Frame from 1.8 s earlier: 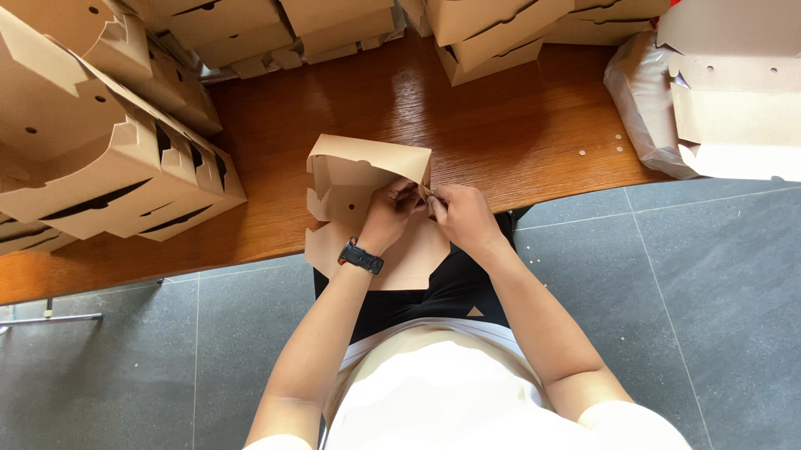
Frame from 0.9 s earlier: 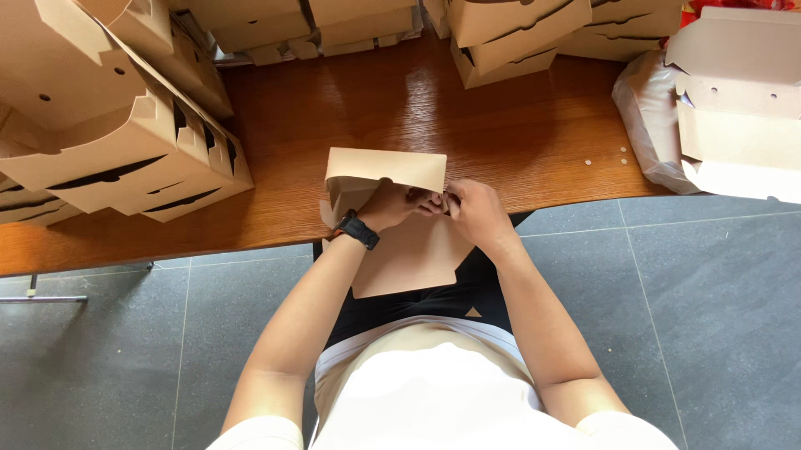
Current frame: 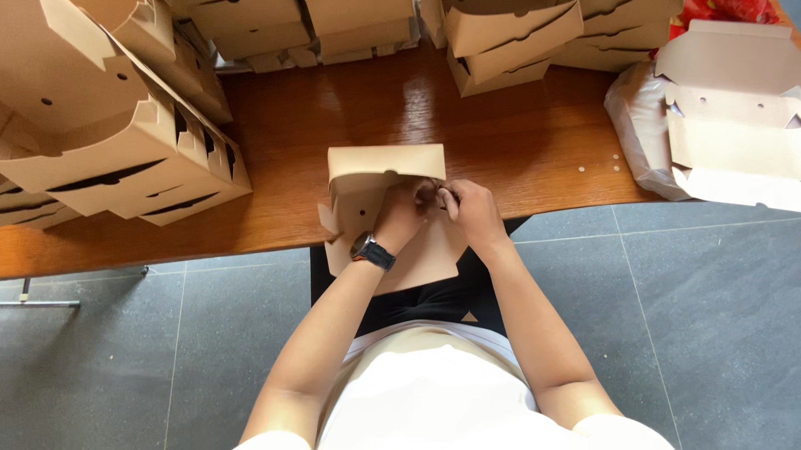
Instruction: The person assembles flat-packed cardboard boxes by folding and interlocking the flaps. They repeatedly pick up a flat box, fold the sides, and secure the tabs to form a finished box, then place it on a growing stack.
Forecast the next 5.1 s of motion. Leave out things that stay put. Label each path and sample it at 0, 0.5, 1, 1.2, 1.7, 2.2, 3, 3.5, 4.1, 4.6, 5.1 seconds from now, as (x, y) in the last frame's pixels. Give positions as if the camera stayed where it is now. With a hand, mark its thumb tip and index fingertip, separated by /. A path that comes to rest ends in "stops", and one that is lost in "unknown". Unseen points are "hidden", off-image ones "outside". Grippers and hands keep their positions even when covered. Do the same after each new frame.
brown cardboard box with lid: (390, 212) (385, 211) (386, 208) (384, 209) (382, 211) (391, 211) (388, 207) (389, 209) (401, 220) (378, 210) (369, 153)
left hand: (432, 198)/(432, 188) (430, 190)/(436, 187) (420, 213)/(433, 181) (414, 218)/(433, 187) (424, 209)/(433, 188) (424, 186)/(432, 177) (430, 185)/(434, 176) (429, 183)/(434, 176) (393, 252)/(404, 253) (335, 235)/(339, 238) (394, 204)/(397, 198)
right hand: (442, 192)/(443, 197) (442, 192)/(441, 194) (437, 193)/(442, 196) (436, 192)/(444, 199) (433, 196)/(435, 200) (441, 187)/(439, 182) (441, 188)/(439, 185) (443, 194)/(441, 171) (440, 184)/(436, 179) (429, 152)/(429, 138) (414, 196)/(424, 193)

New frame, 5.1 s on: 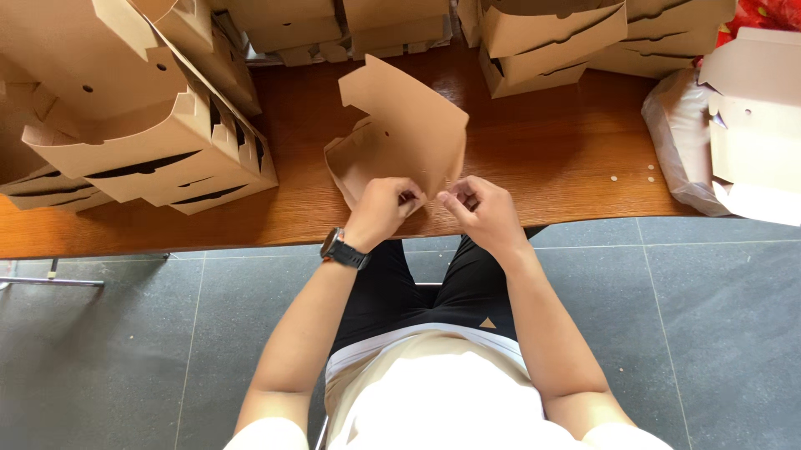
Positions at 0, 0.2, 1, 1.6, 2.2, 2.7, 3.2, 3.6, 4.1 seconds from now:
brown cardboard box with lid: (398, 150) (403, 148) (386, 155) (364, 170) (368, 176) stops
left hand: (419, 203)/(423, 197) (422, 198)/(425, 194) (395, 207)/(399, 204) (406, 191)/(410, 195) (417, 203)/(419, 192) (419, 199)/(422, 190) (420, 198)/(419, 189) (419, 195)/(422, 185) (411, 197)/(420, 187)
right hand: (441, 196)/(451, 193) (449, 187)/(455, 201) (425, 196)/(429, 212) (419, 193)/(422, 208) (418, 191)/(429, 203) (419, 191)/(426, 199) (427, 184)/(430, 199) (419, 192)/(426, 195) (416, 189)/(427, 195)

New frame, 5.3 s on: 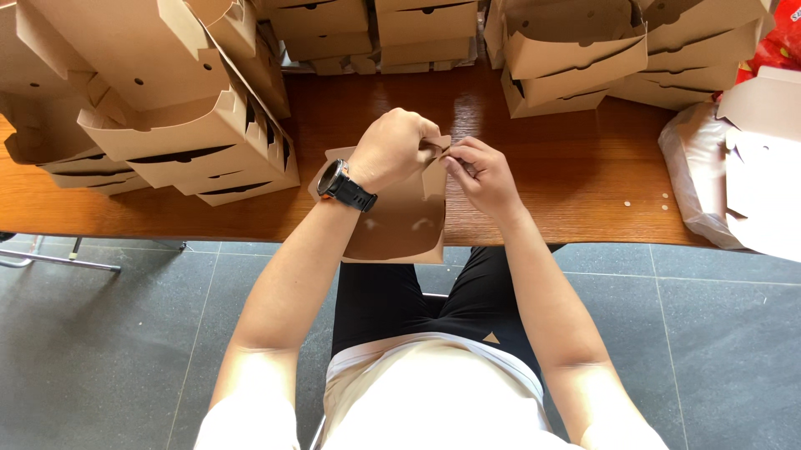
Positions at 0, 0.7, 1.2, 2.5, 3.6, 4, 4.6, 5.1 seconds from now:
brown cardboard box with lid: (394, 204) (406, 211) (411, 208) (401, 208) (410, 195) (407, 177) (372, 136) (327, 67)
left hand: (430, 153)/(438, 152) (432, 148)/(441, 147) (429, 155)/(430, 156) (352, 177)/(358, 175) (353, 183)/(348, 131) (368, 163)/(336, 115) (330, 178)/(294, 142) (356, 200)/(341, 170)
right hand: (443, 159)/(441, 158) (443, 177)/(449, 182) (428, 172)/(454, 125) (448, 166)/(445, 147) (348, 144)/(352, 138) (370, 184)/(365, 166) (398, 187)/(394, 187) (341, 120)/(336, 117)

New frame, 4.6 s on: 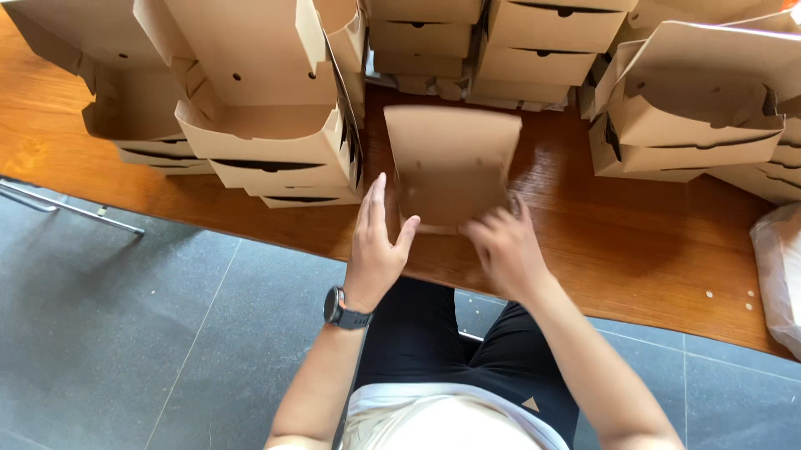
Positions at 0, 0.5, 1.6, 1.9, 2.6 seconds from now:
brown cardboard box with lid: (451, 171) (416, 90) (444, 119) stops
flat cardboard box blank: hidden hidden outside outside (572, 200)
left hand: (414, 218)/(385, 173) (431, 243)/(420, 207) outside outside (469, 236)/(473, 233)
right hand: (471, 233)/(467, 232) (421, 148)/(416, 143) outside outside (635, 289)/(632, 303)

